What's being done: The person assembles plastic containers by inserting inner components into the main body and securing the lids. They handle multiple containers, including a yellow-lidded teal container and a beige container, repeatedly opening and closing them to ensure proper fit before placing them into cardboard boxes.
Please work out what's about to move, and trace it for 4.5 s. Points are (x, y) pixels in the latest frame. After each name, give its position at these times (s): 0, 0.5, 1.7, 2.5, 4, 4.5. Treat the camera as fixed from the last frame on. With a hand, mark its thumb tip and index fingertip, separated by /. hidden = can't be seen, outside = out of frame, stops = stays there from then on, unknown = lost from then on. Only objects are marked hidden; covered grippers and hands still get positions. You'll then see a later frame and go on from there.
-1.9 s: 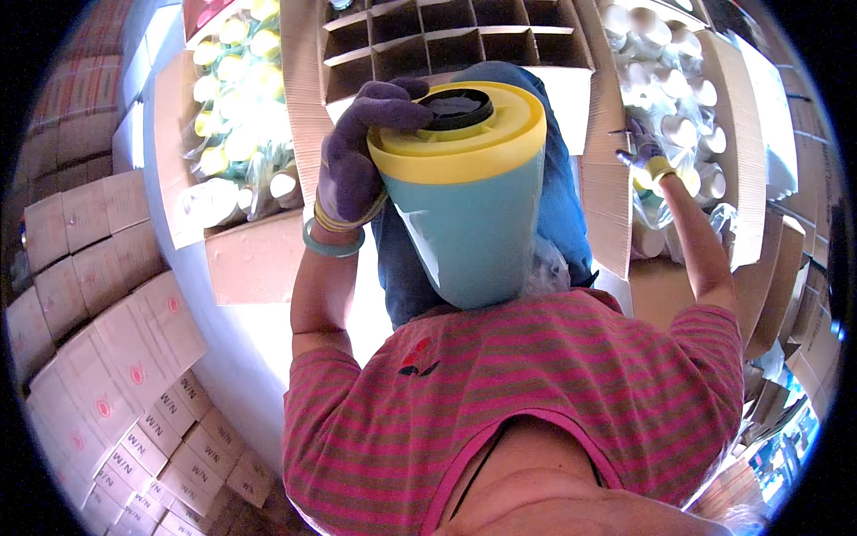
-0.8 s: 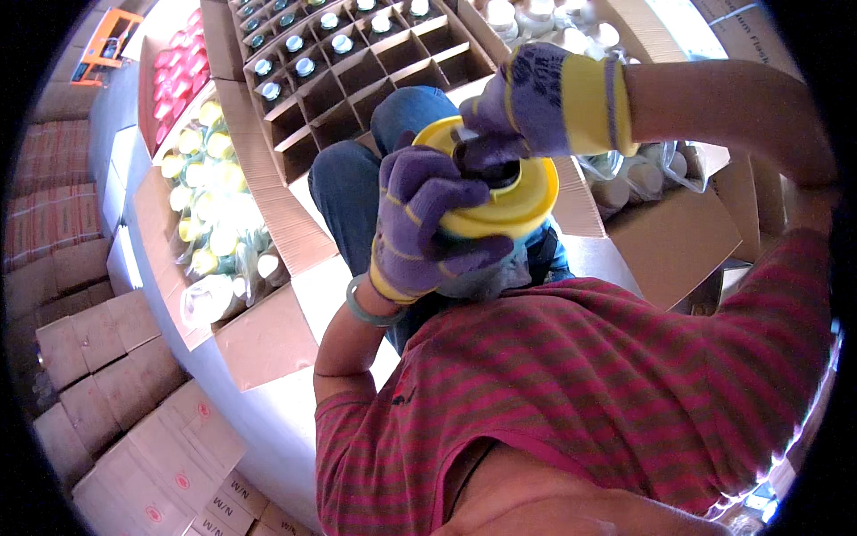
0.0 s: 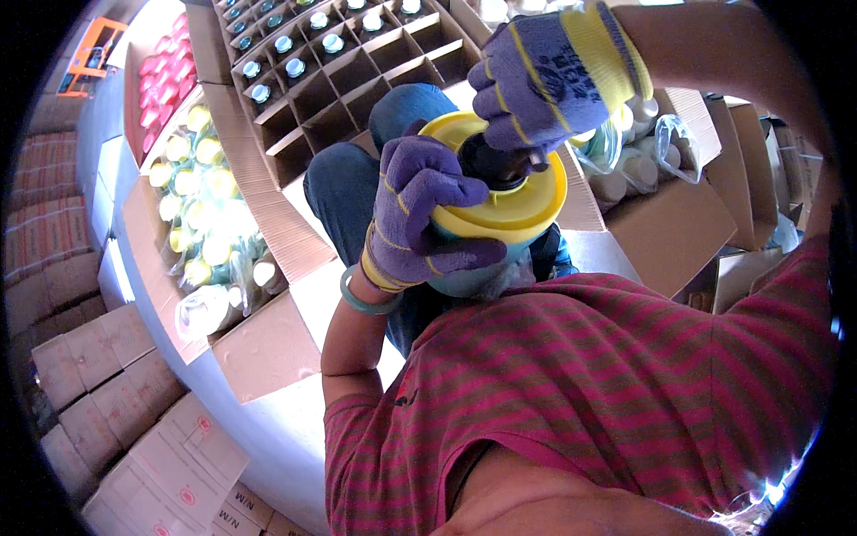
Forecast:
metal pronged wrench: (533, 158) (497, 98) (495, 70) (470, 102) (553, 138) (565, 167)
left hand: (498, 255)/(476, 195) (510, 184)/(487, 151) (522, 235)/(497, 177) (488, 201)/(457, 154) (493, 255)/(467, 186) (484, 265)/(470, 197)
right hand: (534, 158)/(519, 121) (508, 125)/(502, 105) (481, 89)/(506, 88) (463, 119)/(458, 105) (518, 157)/(504, 110) (505, 181)/(490, 133)

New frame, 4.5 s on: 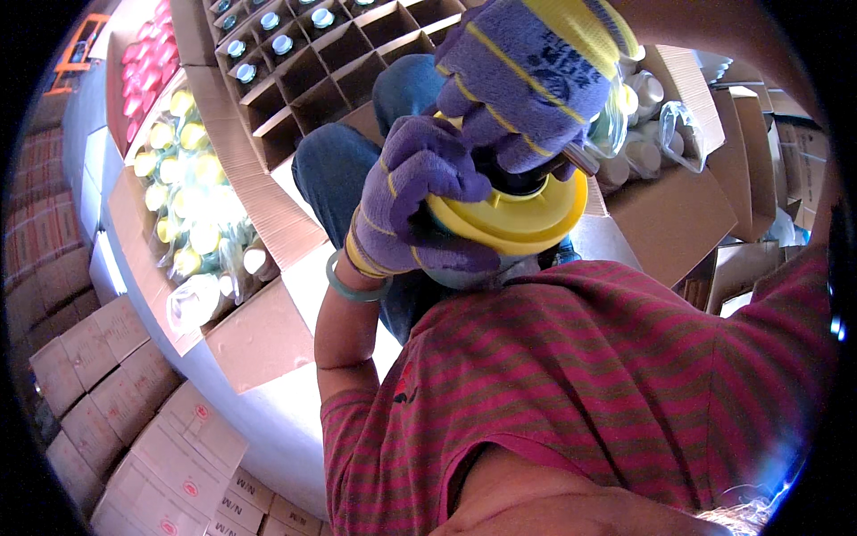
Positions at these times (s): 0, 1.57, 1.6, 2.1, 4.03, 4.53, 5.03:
teal flask with yellow lid: (498, 208) (492, 188) (491, 186) (495, 194) (429, 166) (404, 172) (399, 161)
metal pronged wrench: (574, 158) (483, 123) (479, 107) (563, 141) (542, 82) (543, 78) (544, 70)
clear plastic bag: (517, 269) (517, 269) (517, 269) (517, 269) (517, 269) (588, 104) (442, 22)
left hand: (490, 264)/(476, 194) (500, 218)/(463, 160) (503, 205)/(467, 150) (490, 261)/(459, 185) (415, 158)/(382, 126) (364, 152)/(338, 131) (353, 40)/(345, 26)
right hand: (510, 172)/(494, 119) (494, 153)/(504, 115) (478, 137)/(497, 111) (523, 151)/(512, 108) (538, 76)/(535, 48) (522, 68)/(506, 75) outside

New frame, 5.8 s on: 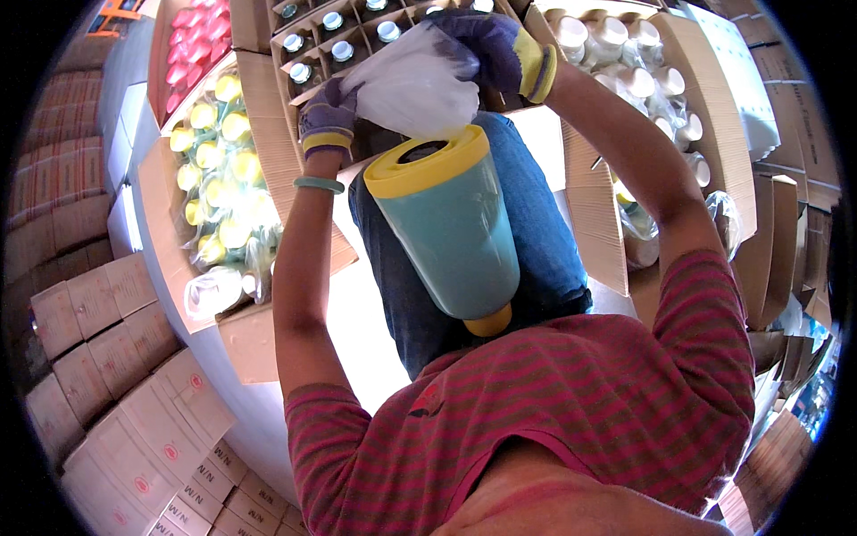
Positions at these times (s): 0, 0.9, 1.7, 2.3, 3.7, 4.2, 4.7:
teal flask with yellow lid: (446, 225) (446, 225) (446, 225) (446, 225) (462, 235) (366, 224) (412, 312)
clear plastic bag: (415, 83) (376, 59) (412, 95) (395, 150) (459, 232) (371, 210) (452, 290)
left hand: (352, 91)/(344, 79) (384, 82)/(365, 47) (366, 119)/(353, 109) (391, 251)/(382, 228) (448, 324)/(430, 297) (336, 319)/(313, 305) (418, 367)/(408, 355)
right hand: (453, 68)/(429, 55) (403, 46)/(395, 45) (490, 71)/(467, 60) (520, 166)/(507, 141) (544, 312)/(529, 306) (395, 411)/(374, 383) (460, 378)/(445, 283)

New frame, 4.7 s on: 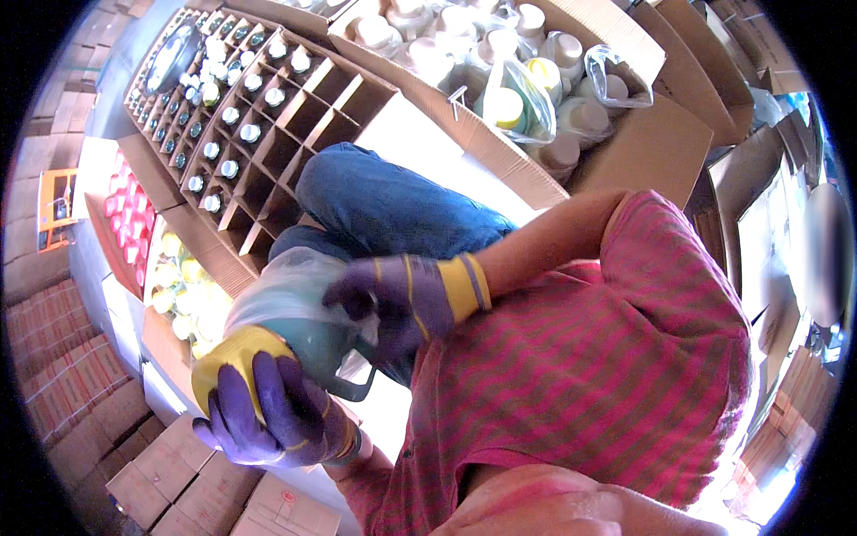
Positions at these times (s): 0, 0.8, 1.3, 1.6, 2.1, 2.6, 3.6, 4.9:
teal flask with yellow lid: (284, 328) (422, 124) (464, 30) (474, 43) (467, 83) stops
clear plastic bag: (292, 297) (410, 169) (456, 49) (461, 61) (466, 93) stops
beige flask body: hidden hidden hidden hidden (502, 50) (508, 54) (242, 305) (339, 248)
clear plastic bag: hidden hidden hidden hidden (501, 61) (506, 64) (269, 285) (282, 180)
left hand: (280, 362)/(262, 354) (367, 286)/(307, 253) (313, 272)/(276, 250) (314, 269)/(282, 246) (312, 269)/(279, 248) (311, 257)/(280, 236) (262, 339)/(209, 366) (258, 230)/(258, 218)
right hand: (378, 366)/(317, 296) (480, 89)/(466, 75) (486, 62)/(495, 43) (491, 67)/(505, 53) (486, 61)/(494, 59) (498, 84)/(504, 81) (321, 327)/(285, 281) (462, 275)/(437, 280)

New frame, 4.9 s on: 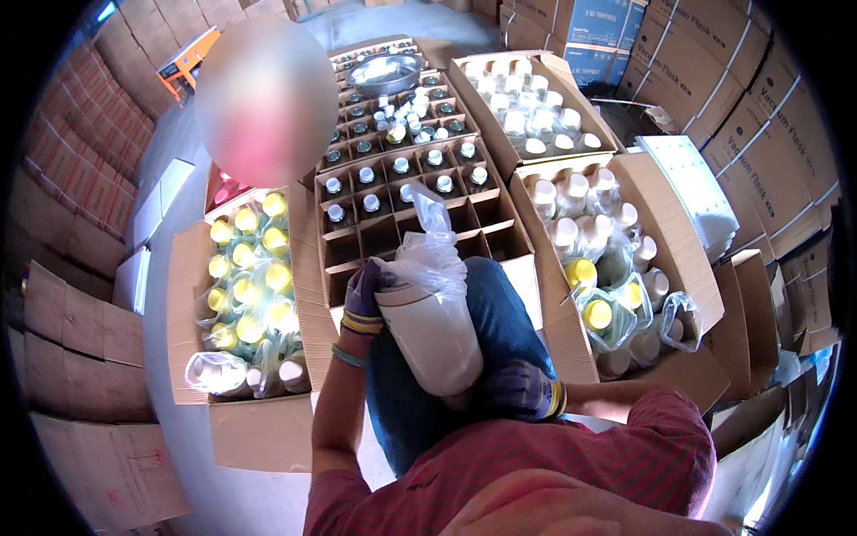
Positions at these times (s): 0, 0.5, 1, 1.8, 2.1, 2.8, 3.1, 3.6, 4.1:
beige flask body: (431, 335) (431, 332) (433, 348) (438, 352) (443, 345) (447, 354) stops
clear plastic bag: (426, 255) (398, 247) hidden hidden hidden hidden hidden hidden hidden
beige round base lid: (420, 284) (413, 278) (415, 283) (424, 301) (434, 298) (435, 298) (428, 297) (414, 272) (377, 226)
left hand: (379, 272)/(384, 263) (364, 275)/(352, 253) (383, 289)/(385, 285) (433, 354)/(417, 294) (434, 350)/(416, 291) (413, 351)/(402, 308) (435, 400)/(431, 330) (384, 287)/(377, 253) (327, 250)/(332, 229)
right hand: (506, 412)/(487, 404) (432, 253)/(427, 249) (491, 379)/(473, 372) (477, 278)/(448, 261) (479, 276)/(463, 258) (493, 274)/(456, 253) (489, 274)/(459, 248) (424, 238)/(418, 217) (415, 243)/(405, 189)

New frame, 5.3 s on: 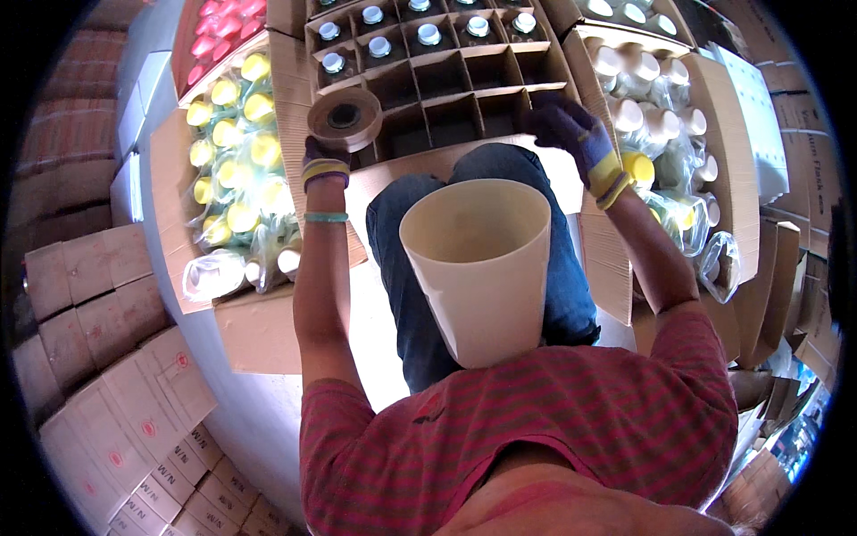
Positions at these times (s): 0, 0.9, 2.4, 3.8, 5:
beige flask body: (479, 272) (486, 268) (524, 223) (488, 237) (495, 304)
beige round base lid: (344, 119) (365, 113) stops
silver glass flask liner: (428, 39) (428, 39) (428, 39) (435, 41) (481, 229)
left hand: (312, 134)/(319, 120) (350, 182)/(341, 147) (406, 198)/(405, 167) (388, 189)/(394, 163) (489, 282)/(408, 170)
right hand: (549, 112)/(538, 96) (604, 201)/(611, 180) (582, 212)/(583, 184) (443, 48)/(446, 19) (506, 234)/(474, 162)

